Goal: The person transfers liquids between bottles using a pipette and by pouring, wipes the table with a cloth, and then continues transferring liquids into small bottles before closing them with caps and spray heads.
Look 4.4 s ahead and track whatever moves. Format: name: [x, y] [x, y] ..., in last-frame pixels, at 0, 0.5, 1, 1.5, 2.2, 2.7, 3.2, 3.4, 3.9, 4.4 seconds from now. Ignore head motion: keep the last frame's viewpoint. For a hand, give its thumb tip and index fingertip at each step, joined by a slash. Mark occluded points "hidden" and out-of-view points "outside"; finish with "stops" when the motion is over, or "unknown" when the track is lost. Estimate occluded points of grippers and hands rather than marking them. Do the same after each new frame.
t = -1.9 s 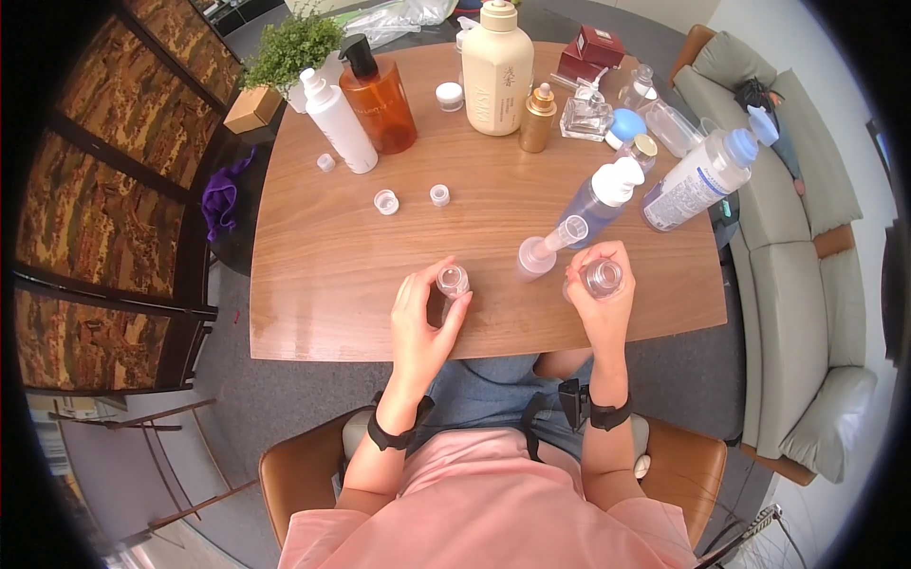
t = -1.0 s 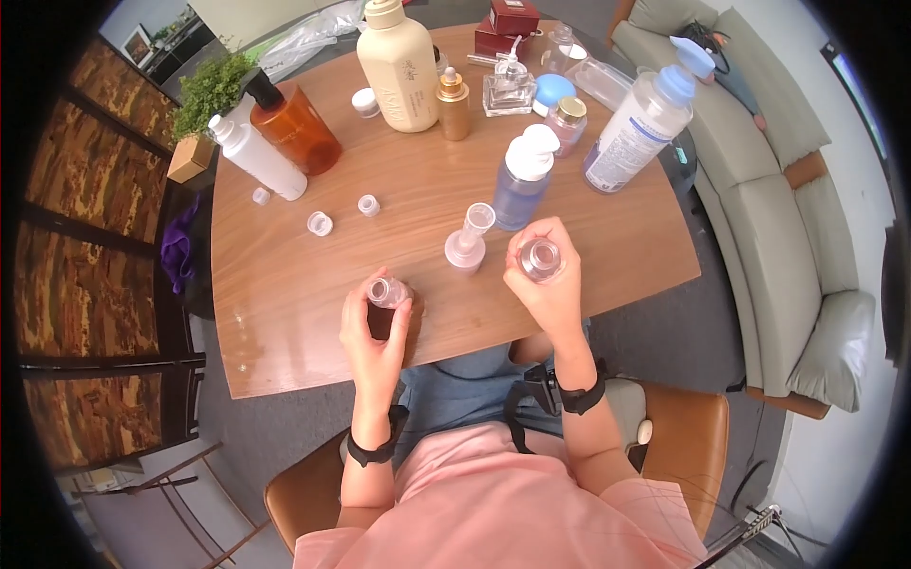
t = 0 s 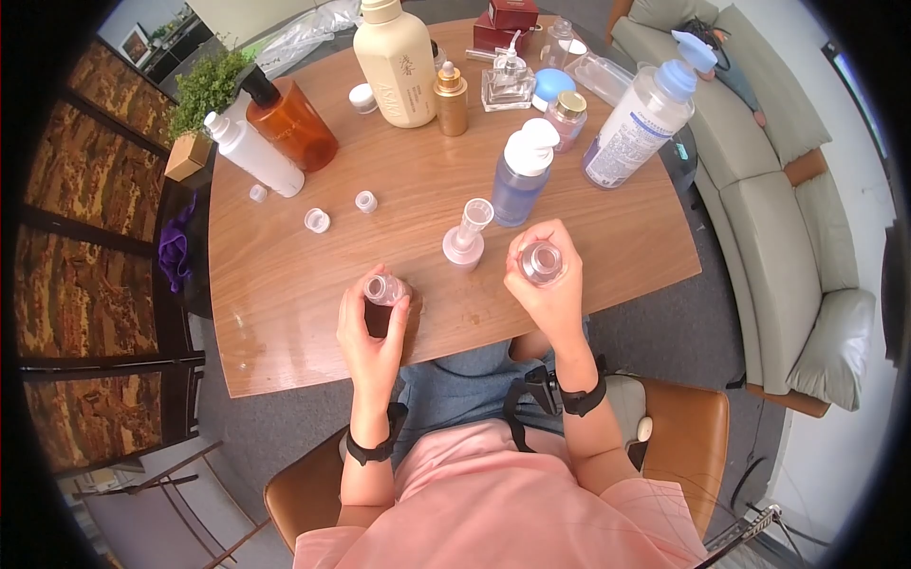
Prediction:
clear plastic bottle with small label: [539, 262] [541, 262] [541, 262] [542, 262] [541, 262] [531, 268] [528, 253] [536, 252] [549, 260] [566, 263]
translucent plastic pipette: [473, 223] [473, 223] [473, 223] [473, 223] [473, 223] [473, 223] [489, 219] [496, 219] [500, 220] [518, 222]
right hand: [505, 269]/[526, 249] [506, 268]/[526, 247] [507, 268]/[525, 247] [508, 266]/[525, 249] [506, 266]/[524, 248] [487, 261]/[511, 224] [473, 236]/[494, 207] [484, 231]/[506, 201] [496, 227]/[524, 194] [517, 229]/[544, 200]

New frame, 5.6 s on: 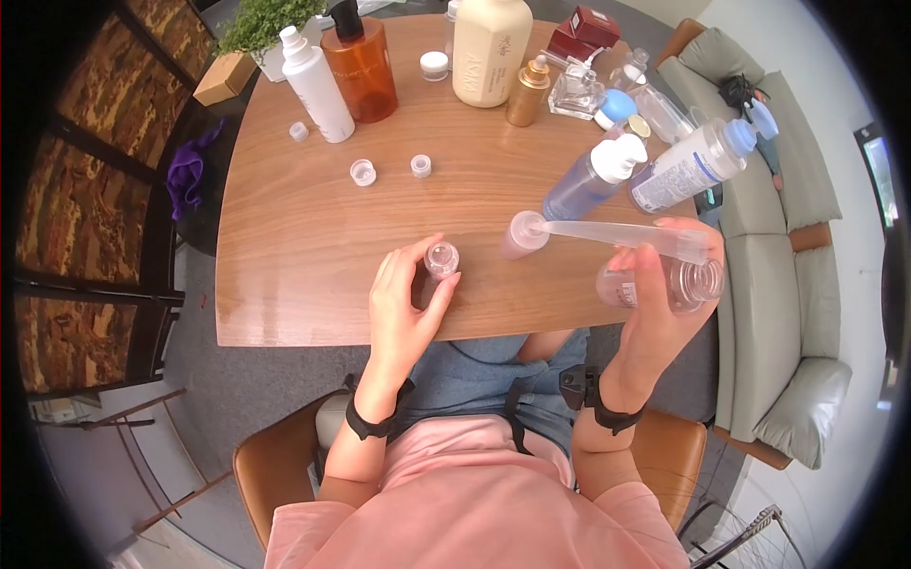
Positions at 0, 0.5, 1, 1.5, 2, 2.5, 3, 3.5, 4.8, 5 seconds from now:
small clear glass vial: hidden hidden [440, 261] [439, 263] [452, 271] stops
clear plastic bottle with small label: [660, 283] [662, 285] [666, 289] [671, 292] [643, 322] [585, 306] [576, 273] [690, 243] [560, 238] [560, 237]
translucent plastic pipette: [629, 235] [631, 236] [635, 239] [643, 243] [601, 283] [511, 273] [495, 252] stops
right hand: [629, 246]/[662, 226] [631, 247]/[664, 227] [635, 251]/[667, 231] [647, 256]/[682, 239] [632, 311]/[663, 273] [517, 304]/[566, 251] [533, 284]/[589, 234] [653, 252]/[709, 213] [584, 235]/[554, 197] [601, 236]/[552, 196]

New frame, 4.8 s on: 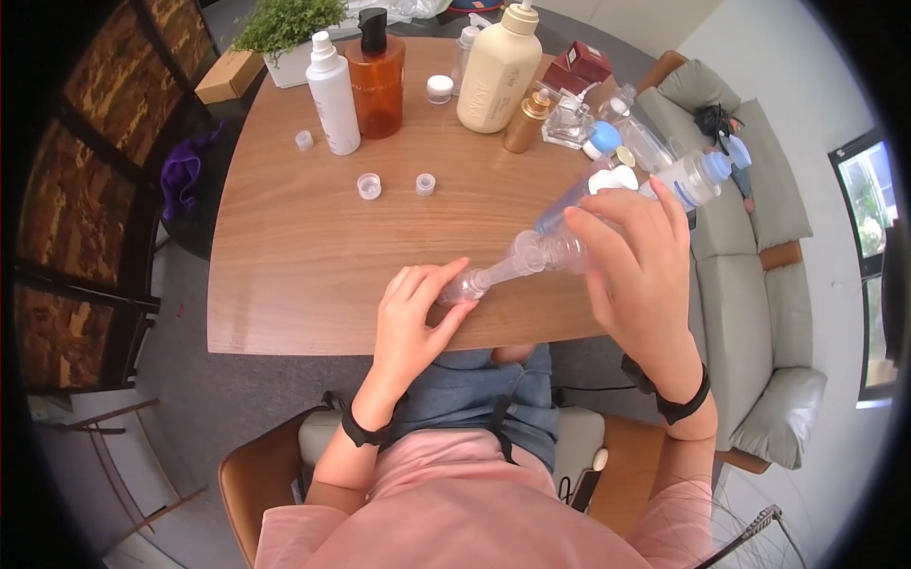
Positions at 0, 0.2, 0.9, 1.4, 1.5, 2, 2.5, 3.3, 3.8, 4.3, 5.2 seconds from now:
clear plastic bottle with small label: [569, 252] [569, 251] [584, 240] [599, 228] [599, 228] [610, 234] [631, 254] [608, 266] stops
right hand: [590, 249]/[570, 216] [602, 251]/[569, 215] [589, 244]/[564, 217] [585, 232]/[561, 225] [583, 233]/[558, 226] [563, 247]/[546, 241] [605, 272]/[634, 218] [632, 289]/[678, 235] [772, 389]/[784, 363] unknown

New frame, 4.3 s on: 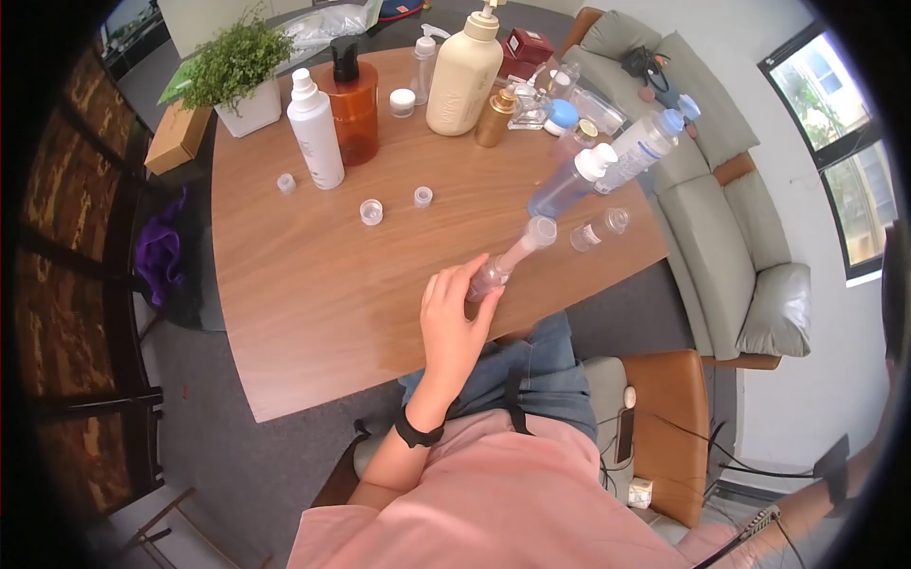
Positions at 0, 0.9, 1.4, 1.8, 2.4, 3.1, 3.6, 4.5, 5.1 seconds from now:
small clear glass vial: [487, 279] [478, 276] [466, 281] [478, 277] [487, 278] [496, 284] stops
translucent plastic pipette: [521, 248] [521, 248] [513, 246] [535, 241] [547, 239] [570, 241] [582, 248] [592, 244] [596, 244]
left hand: [496, 289]/[482, 260] [492, 285]/[470, 265] [483, 288]/[464, 267] [493, 284]/[473, 263] [497, 287]/[481, 262] [508, 291]/[490, 268] stops

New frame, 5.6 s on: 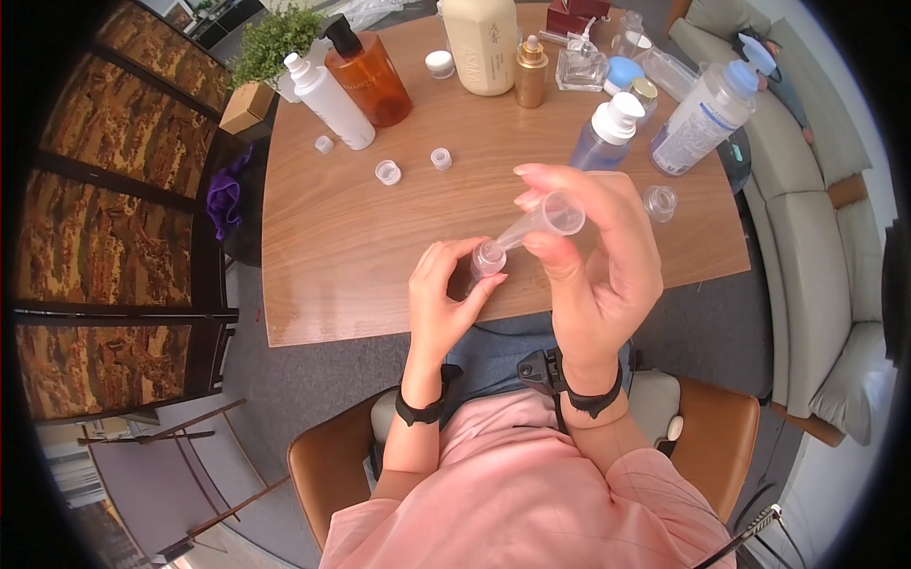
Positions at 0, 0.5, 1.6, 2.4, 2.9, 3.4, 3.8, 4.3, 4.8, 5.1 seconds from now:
translucent plastic pipette: [535, 225] [532, 222] [546, 221] [570, 216] [577, 216] [581, 217] [573, 221] [569, 234] [584, 234] [607, 243]
right hand: [502, 238]/[526, 178] [503, 235]/[526, 170] [526, 229]/[545, 162] [559, 212]/[578, 160] [581, 209]/[595, 150] [585, 212]/[603, 165] [570, 220]/[600, 185] [551, 243]/[585, 189] [590, 243]/[613, 197] [639, 264]/[659, 200]

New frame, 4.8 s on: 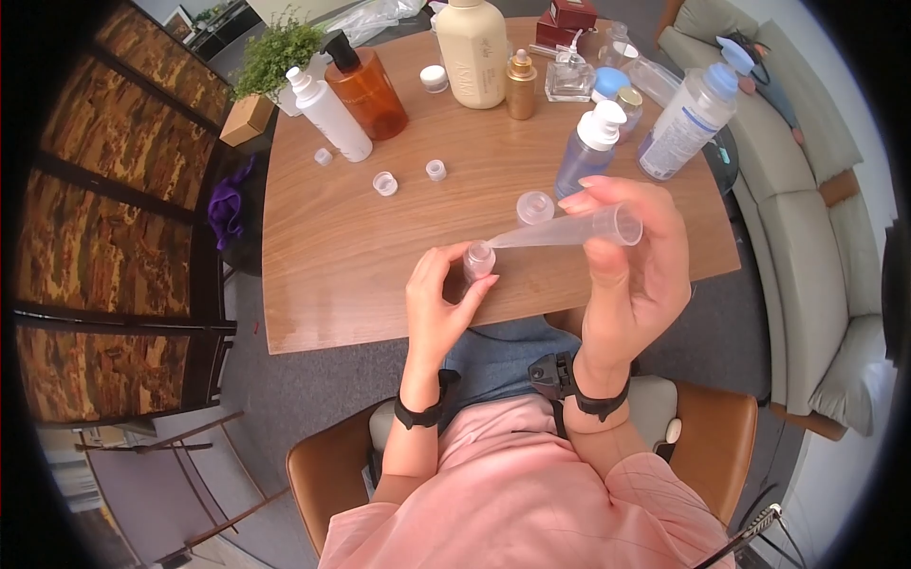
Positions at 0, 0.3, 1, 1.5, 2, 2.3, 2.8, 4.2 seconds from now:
small clear glass vial: [478, 262] [476, 263] [339, 287] [274, 328] [310, 307] [346, 280] [448, 249] [492, 256]
translucent plastic pipette: [567, 230] [588, 237] [418, 230] [373, 242] [383, 219] stops
left hand: [494, 278]/[472, 249] [491, 276]/[470, 249] [375, 281]/[338, 269] [307, 314]/[272, 310] [349, 300]/[309, 291] [382, 285]/[344, 270] [467, 261]/[440, 243] [424, 177]/[431, 159]
right hand: [571, 235]/[590, 193] [615, 250]/[632, 192] [423, 253]/[415, 221] [369, 304]/[360, 288] [386, 285]/[368, 257] [435, 259]/[415, 223] [596, 222]/[593, 195] [581, 277]/[583, 250]

